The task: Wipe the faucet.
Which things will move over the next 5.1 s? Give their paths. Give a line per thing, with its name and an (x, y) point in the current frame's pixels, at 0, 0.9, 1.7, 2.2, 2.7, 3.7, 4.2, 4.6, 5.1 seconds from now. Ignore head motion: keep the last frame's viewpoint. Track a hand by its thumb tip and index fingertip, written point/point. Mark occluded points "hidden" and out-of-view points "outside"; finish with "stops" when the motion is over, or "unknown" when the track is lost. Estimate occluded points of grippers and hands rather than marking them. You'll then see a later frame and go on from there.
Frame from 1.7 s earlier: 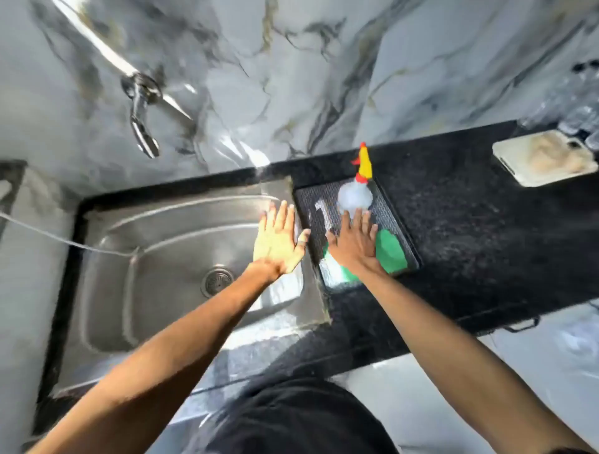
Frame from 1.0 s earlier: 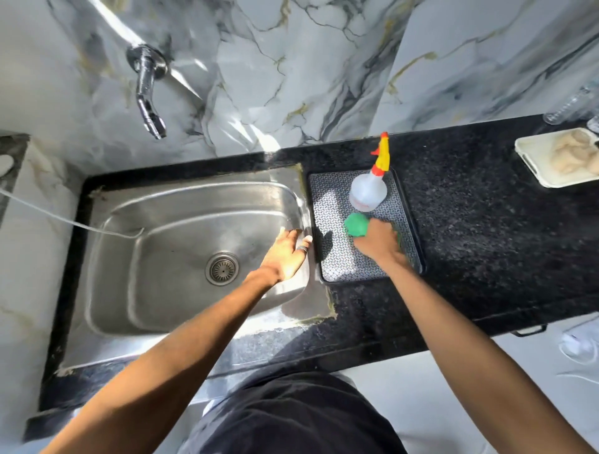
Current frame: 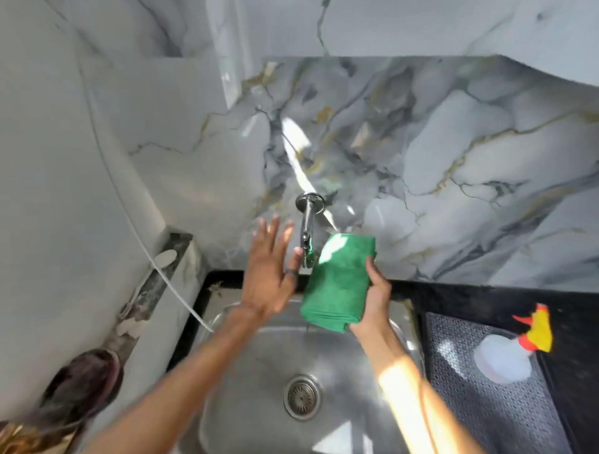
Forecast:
green rag: (338, 281) (301, 225) (299, 221) (304, 221) (296, 230) (303, 280) (305, 230) (320, 258) (302, 257)
left hand: (299, 250)/(292, 220) (281, 176)/(275, 148) (280, 192)/(269, 168) (279, 193)/(269, 169) (279, 195)/(269, 171) (279, 195)/(269, 171) (279, 194)/(271, 170) (274, 209)/(274, 186) (302, 252)/(319, 231)
right hand: (363, 254)/(335, 255) (293, 225)/(299, 206) (287, 225)/(305, 211) (296, 228)/(307, 202) (294, 243)/(305, 226) (327, 253)/(309, 263) (287, 230)/(300, 212) (347, 231)/(343, 225) (315, 199)/(286, 222)

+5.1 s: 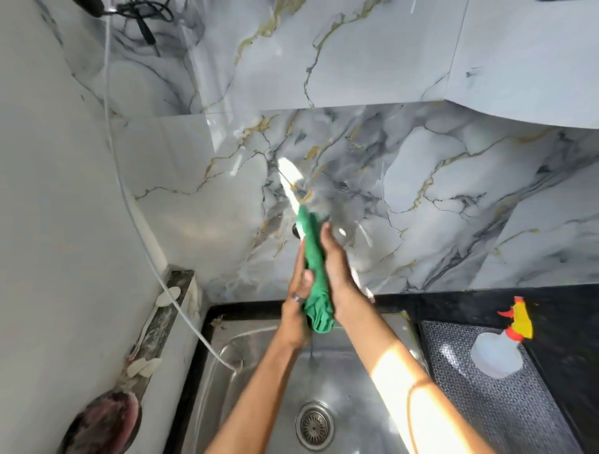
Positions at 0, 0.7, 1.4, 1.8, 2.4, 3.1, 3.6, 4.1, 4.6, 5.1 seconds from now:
green rag: (315, 271) (253, 261) (307, 242) (306, 248) (305, 232) (307, 264) (303, 231) (307, 244) (306, 250) (308, 268)
left hand: (315, 266)/(323, 250) (236, 260)/(252, 251) (315, 237)/(298, 223) (313, 272)/(308, 245) (316, 242)/(304, 218) (321, 280)/(315, 261) (316, 238)/(307, 216) (310, 256)/(311, 234) (325, 263)/(311, 243) (308, 293)/(312, 262)
right hand: (318, 222)/(294, 244) (324, 228)/(330, 200) stops

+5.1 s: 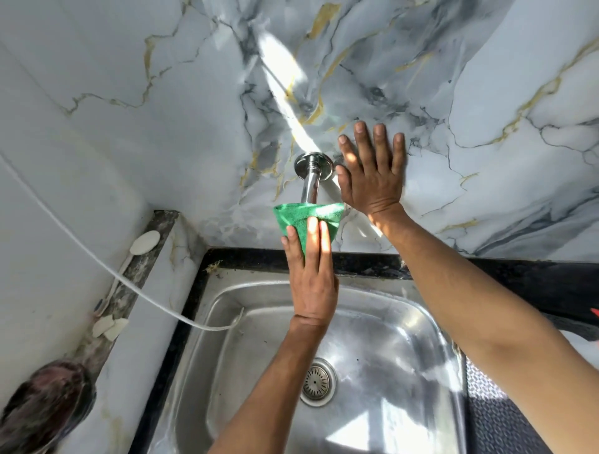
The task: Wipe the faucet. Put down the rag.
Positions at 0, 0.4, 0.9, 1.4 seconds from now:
green rag: (309, 227) (309, 278) (334, 335) (454, 394)
left hand: (307, 260)/(313, 221) (310, 328)/(303, 268) (303, 294)/(296, 243) (409, 343)/(411, 329)
right hand: (342, 161)/(350, 128) (345, 196)/(348, 168) (329, 332)/(325, 292) (523, 453)/(479, 408)

